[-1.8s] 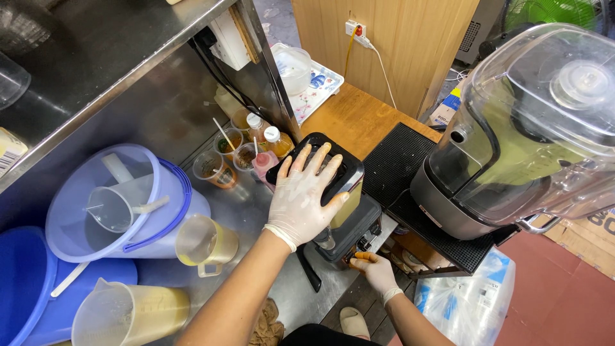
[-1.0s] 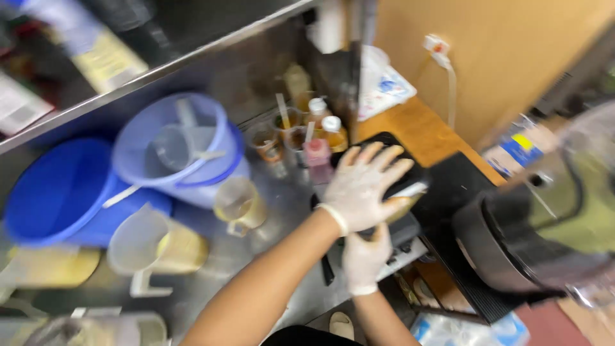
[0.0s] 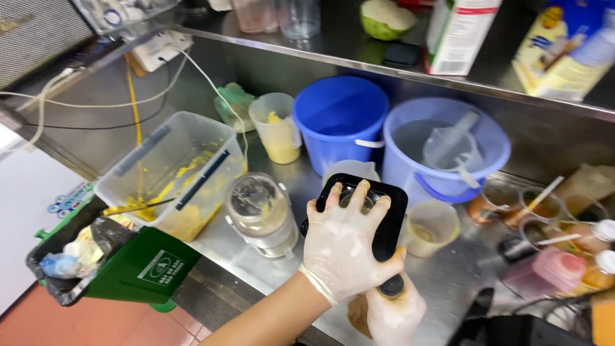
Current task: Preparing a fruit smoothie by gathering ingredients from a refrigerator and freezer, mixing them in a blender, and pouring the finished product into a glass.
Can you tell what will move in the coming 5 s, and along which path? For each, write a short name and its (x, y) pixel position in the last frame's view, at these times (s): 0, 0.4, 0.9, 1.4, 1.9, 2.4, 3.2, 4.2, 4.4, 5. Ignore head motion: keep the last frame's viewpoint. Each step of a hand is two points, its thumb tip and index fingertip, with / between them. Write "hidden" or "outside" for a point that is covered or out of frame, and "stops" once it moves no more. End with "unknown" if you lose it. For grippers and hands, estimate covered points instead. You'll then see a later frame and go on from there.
clear square blender jar: (370, 252) (302, 186) (309, 190) (292, 197) (278, 179) (255, 173) (248, 171) (243, 169) stops
black square blender lid: (360, 211) (287, 162) (288, 146) (229, 131) (204, 122) (203, 126) (212, 129) stops
left hand: (399, 259)/(385, 199) (307, 194)/(304, 149) (285, 160)/(290, 130) (190, 119)/(222, 110) (168, 121)/(193, 107) (171, 126)/(193, 113) (184, 128)/(201, 116) stops
right hand: (368, 275)/(384, 266) (302, 227)/(316, 233) (289, 221)/(301, 230) (302, 233)/(313, 232) (303, 199)/(310, 197) (277, 183)/(292, 188) (269, 180)/(281, 183) (261, 177)/(274, 180) stops

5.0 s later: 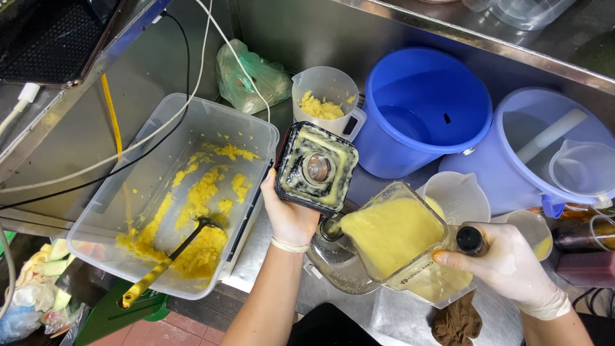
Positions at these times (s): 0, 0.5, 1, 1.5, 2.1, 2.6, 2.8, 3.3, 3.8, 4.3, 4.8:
left hand: (270, 167)/(297, 145) (271, 168)/(299, 148) (271, 170)/(299, 148) (273, 171)/(302, 150) (274, 170)/(299, 151) (273, 173)/(298, 152) (273, 173)/(301, 152) (273, 172)/(303, 151) (273, 173)/(303, 152) (276, 175)/(303, 155) (275, 180)/(304, 158)
right hand: (435, 256)/(461, 261) (434, 256)/(456, 261) (433, 257)/(453, 259) (432, 258)/(455, 260) (432, 254)/(447, 251) (429, 253)/(455, 257) (429, 253)/(450, 253) (427, 254)/(449, 253) (427, 254)/(448, 251) (426, 253)/(446, 252) (421, 252)/(436, 248)

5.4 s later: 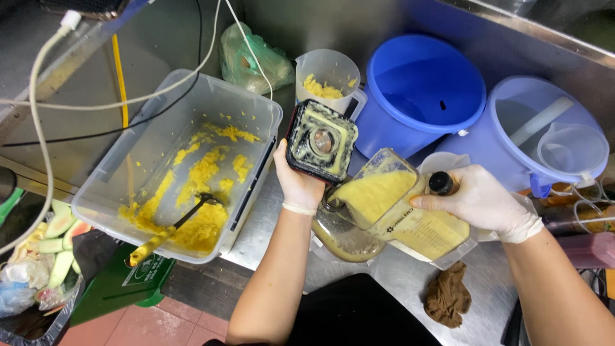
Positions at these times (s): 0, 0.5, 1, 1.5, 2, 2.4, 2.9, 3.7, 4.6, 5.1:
clear square blender jar: (399, 209) (401, 208) (397, 208) (394, 209) (393, 209) (394, 207) (394, 206) (394, 205) (503, 267) (485, 260)
black square blender lid: (322, 141) (323, 143) (321, 142) (319, 143) (319, 145) (320, 143) (321, 142) (324, 139) outside (527, 245)
left hand: (281, 141)/(308, 122) (282, 142)/(309, 124) (280, 142)/(307, 123) (279, 143)/(306, 125) (278, 144)/(305, 126) (280, 142)/(304, 124) (282, 141)/(305, 122) (286, 138)/(310, 121) (543, 284)/(605, 245) (416, 282)/(414, 268)
right hand: (413, 203)/(427, 203) (411, 202)/(433, 205) (408, 201)/(429, 205) (403, 201)/(425, 203) (400, 201)/(418, 202) (400, 199)/(417, 201) (399, 199)/(415, 199) (413, 199)/(438, 206) (559, 287)/(542, 283) (525, 285)/(528, 288)

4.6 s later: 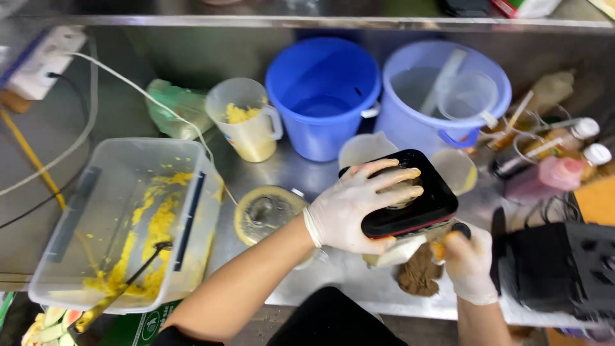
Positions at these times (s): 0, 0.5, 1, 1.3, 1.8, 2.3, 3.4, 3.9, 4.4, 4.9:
clear square blender jar: (404, 231) (418, 225) (444, 218) (484, 236) (492, 230) stops
black square blender lid: (402, 192) (428, 201) (464, 197) (507, 216) (517, 218) stops
small clear measuring cup: hidden hidden hidden hidden hidden hidden (319, 254) (316, 254) (315, 249) (316, 241)
left hand: (386, 241)/(416, 190) (339, 269)/(335, 256) (325, 315)/(321, 307) (341, 310)/(337, 304) (346, 305)/(343, 298) (332, 288)/(334, 284) unknown
right hand: (443, 234)/(433, 235) (455, 237)/(458, 239) (490, 238)/(480, 241) (523, 262)/(516, 259) (537, 268)/(528, 265) (412, 293)/(412, 291) (339, 292)/(340, 290) (319, 260)/(327, 249) (319, 261)/(322, 256) (318, 256)/(320, 257)

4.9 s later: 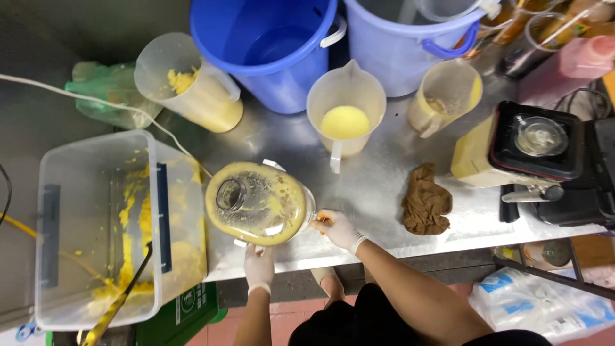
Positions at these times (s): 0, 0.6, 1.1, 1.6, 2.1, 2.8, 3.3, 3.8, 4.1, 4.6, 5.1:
clear square blender jar: (502, 156) (502, 156) (502, 156) (502, 156) (502, 156) (502, 156) (502, 156) (502, 156) (502, 156) (502, 156) (489, 192)
black square blender lid: (537, 140) (537, 140) (537, 140) (537, 140) (537, 140) (537, 140) (537, 140) (537, 140) (537, 140) (537, 140) (498, 165)
small clear measuring cup: (307, 210) (306, 211) (307, 218) (330, 223) (378, 169) (372, 78) (350, 105) (318, 235) (311, 218) (308, 210) (308, 210)
left hand: (271, 244)/(266, 240) (273, 240)/(263, 242) (278, 253)/(260, 243) (302, 259)/(290, 249) (327, 246)/(323, 233) (299, 256)/(302, 248) (279, 261)/(283, 254) (291, 264)/(292, 257) (309, 262)/(308, 254) (363, 249)/(367, 245) (507, 240)/(530, 187)
right hand: (311, 225)/(315, 224) (310, 227)/(314, 227) (323, 233)/(327, 235) (349, 240)/(351, 242) (399, 200)/(396, 204) (367, 127)/(374, 121) (350, 144)/(355, 142) (331, 223)/(334, 224) (322, 213)/(324, 219) (493, 199)/(523, 195) (515, 216)/(519, 208)

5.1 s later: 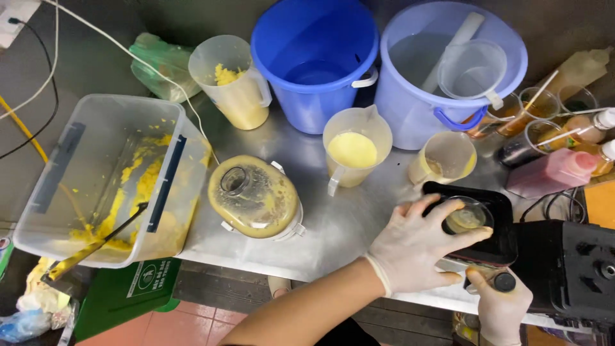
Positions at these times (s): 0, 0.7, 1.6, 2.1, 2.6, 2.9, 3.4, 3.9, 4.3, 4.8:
clear square blender jar: (456, 245) (279, 187) (242, 185) (243, 186) (237, 185) (238, 186) (235, 187) (233, 186) stops
black square blender lid: (468, 221) (242, 141) (244, 139) stops
left hand: (453, 270)/(479, 229) (184, 148)/(185, 122) (172, 138)/(177, 116) (176, 139)/(182, 116) (174, 138)/(181, 116) (176, 138)/(183, 116) (171, 137)/(179, 114) stops
right hand: (471, 269)/(477, 263) (276, 192)/(300, 179) (207, 174)/(242, 161) (208, 173)/(246, 162) (198, 171)/(234, 153) (200, 172)/(238, 158) (192, 172)/(232, 148) (188, 171)/(231, 154) (183, 170)/(218, 141) (180, 169)/(216, 138)

